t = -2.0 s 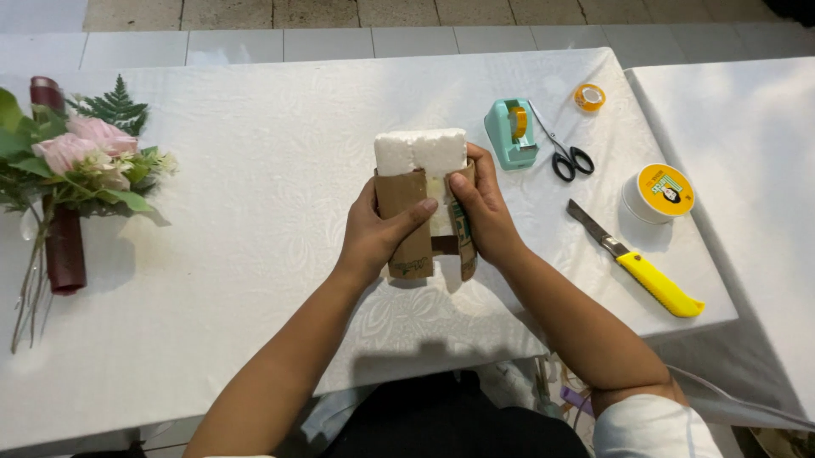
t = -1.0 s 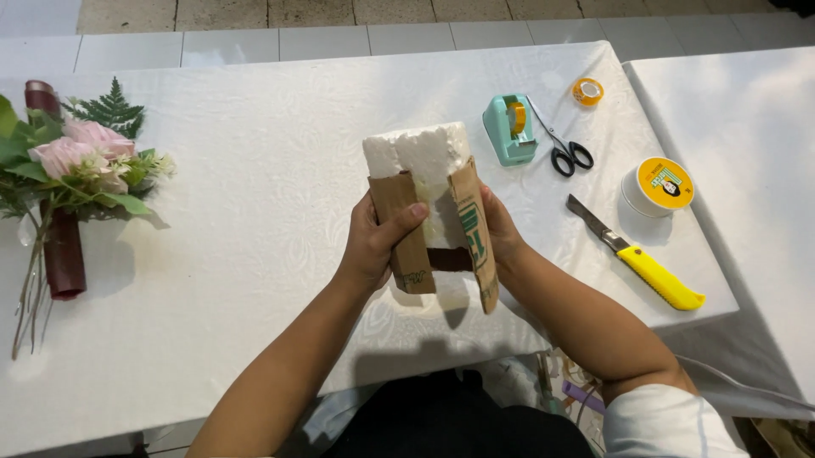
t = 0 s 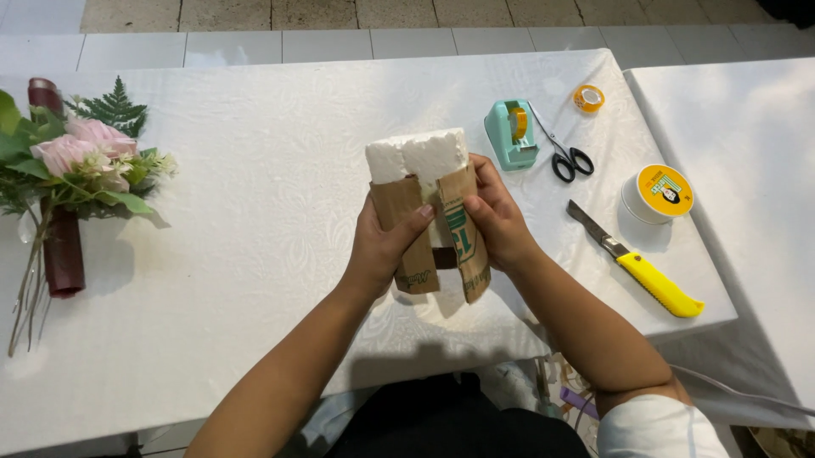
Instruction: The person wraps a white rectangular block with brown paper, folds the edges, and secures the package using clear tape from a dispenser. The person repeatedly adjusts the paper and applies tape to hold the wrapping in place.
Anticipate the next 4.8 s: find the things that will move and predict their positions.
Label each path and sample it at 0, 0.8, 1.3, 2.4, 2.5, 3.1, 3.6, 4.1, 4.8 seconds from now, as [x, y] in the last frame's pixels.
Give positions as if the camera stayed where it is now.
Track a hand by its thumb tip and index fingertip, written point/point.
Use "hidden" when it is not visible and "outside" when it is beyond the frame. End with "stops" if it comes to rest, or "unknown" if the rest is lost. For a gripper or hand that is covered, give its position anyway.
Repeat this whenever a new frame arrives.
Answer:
white foam block: [424, 186] [414, 186] [410, 186] [420, 170] [425, 168] [412, 251] [412, 244] stops
brown cardboard wrapper: [425, 237] [410, 230] [404, 229] [417, 215] [420, 212] [389, 267] [397, 256] [400, 246] [398, 248]
left hand: [438, 208]/[414, 188] [438, 208]/[391, 183] [448, 203]/[386, 181] [423, 195]/[398, 174] [429, 190]/[405, 163] [422, 254]/[396, 223] [416, 287]/[392, 230] [421, 282]/[392, 229] [427, 283]/[393, 232]
right hand: [466, 198]/[451, 161] [447, 203]/[459, 145] [441, 200]/[453, 143] [449, 197]/[464, 140] [450, 194]/[474, 130] [409, 285]/[400, 192] [408, 273]/[408, 205] [407, 276]/[402, 202] [420, 258]/[398, 264]

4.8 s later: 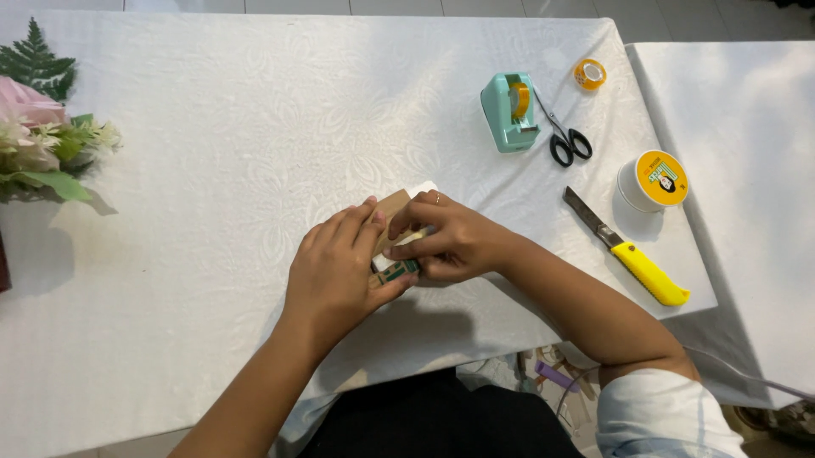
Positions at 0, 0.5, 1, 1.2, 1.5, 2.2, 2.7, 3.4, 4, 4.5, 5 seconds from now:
right hand: [413, 255]/[388, 260] [432, 238]/[425, 215] [424, 243]/[412, 221] [419, 241]/[416, 228] [411, 232]/[413, 230] [414, 236]/[415, 222] [417, 218]/[415, 203] [546, 107]/[538, 129] [531, 97]/[526, 122] [541, 116]/[533, 136] [528, 140]/[526, 166]

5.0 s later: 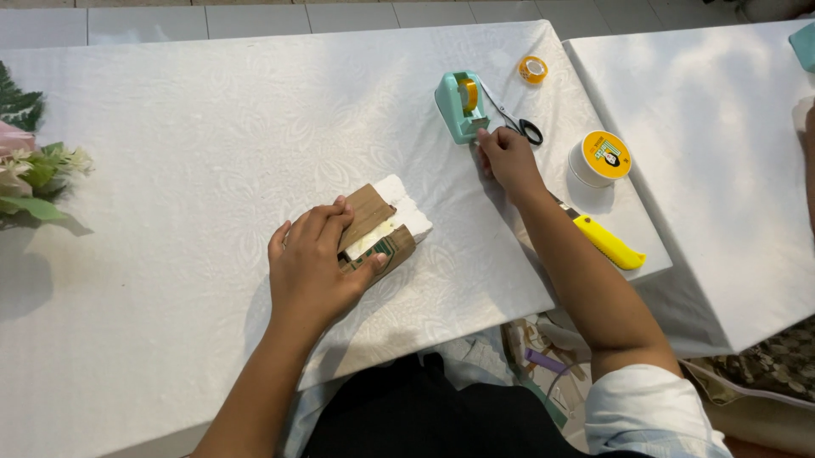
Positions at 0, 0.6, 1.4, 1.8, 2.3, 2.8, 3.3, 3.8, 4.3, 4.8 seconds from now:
white foam block: [381, 223] [380, 221] [364, 226] [360, 230] [362, 229] [377, 224] [369, 228] [361, 230] stops
brown cardboard wrapper: [363, 234] [361, 233] [347, 241] [345, 237] [349, 236] [361, 234] [354, 232] [348, 239] stops
left hand: [384, 259]/[350, 219] [380, 265]/[348, 219] [374, 266]/[335, 207] [375, 265]/[334, 221] [366, 262]/[336, 229] [378, 265]/[351, 243] [384, 265]/[345, 236] [382, 264]/[346, 249] [387, 265]/[341, 244] [386, 264]/[339, 243]
right hand: [481, 130]/[483, 154] [473, 153]/[479, 163] [350, 258]/[348, 232] [357, 253]/[360, 236] [352, 257]/[368, 236] [418, 192]/[425, 187] [359, 256]/[372, 232] [350, 241]/[356, 228] [346, 243]/[353, 225] [349, 244]/[352, 221]

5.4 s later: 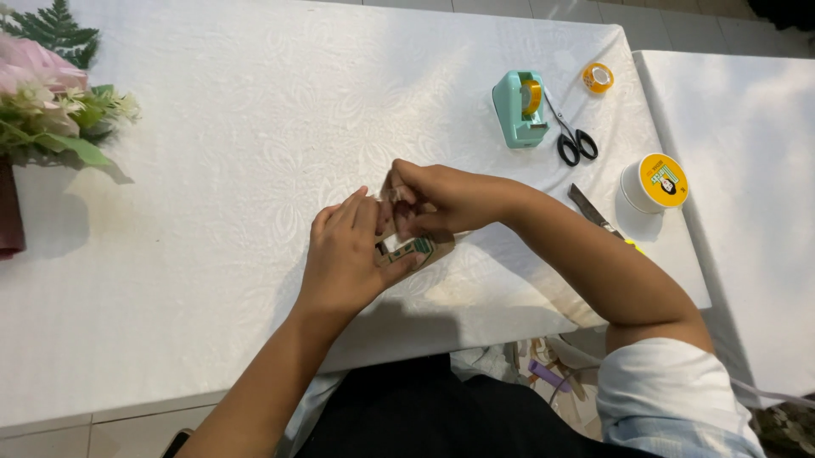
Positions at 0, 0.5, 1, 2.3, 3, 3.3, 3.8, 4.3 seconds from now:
white foam block: [405, 228] [407, 229] [409, 229] [424, 220] [432, 222] [426, 223] [423, 225] [422, 240]
brown cardboard wrapper: [399, 235] [399, 237] [401, 237] [404, 226] [410, 230] [404, 234] [402, 232] [402, 255]
strip of clear tape: [393, 221] [386, 215] [390, 211] [457, 196] [486, 225] [446, 227] [419, 212] [404, 217]
left hand: [426, 262]/[381, 236] [424, 261]/[381, 235] [426, 263]/[382, 234] [423, 257]/[397, 223] [422, 258]/[402, 223] [423, 262]/[401, 222] [425, 259]/[398, 224] [379, 251]/[397, 231]
right hand: [399, 237]/[403, 208] [401, 238]/[411, 213] [397, 239]/[407, 214] [468, 190]/[495, 164] [504, 230]/[538, 206] [460, 233]/[491, 189] [426, 206]/[444, 182] [411, 230]/[416, 200]

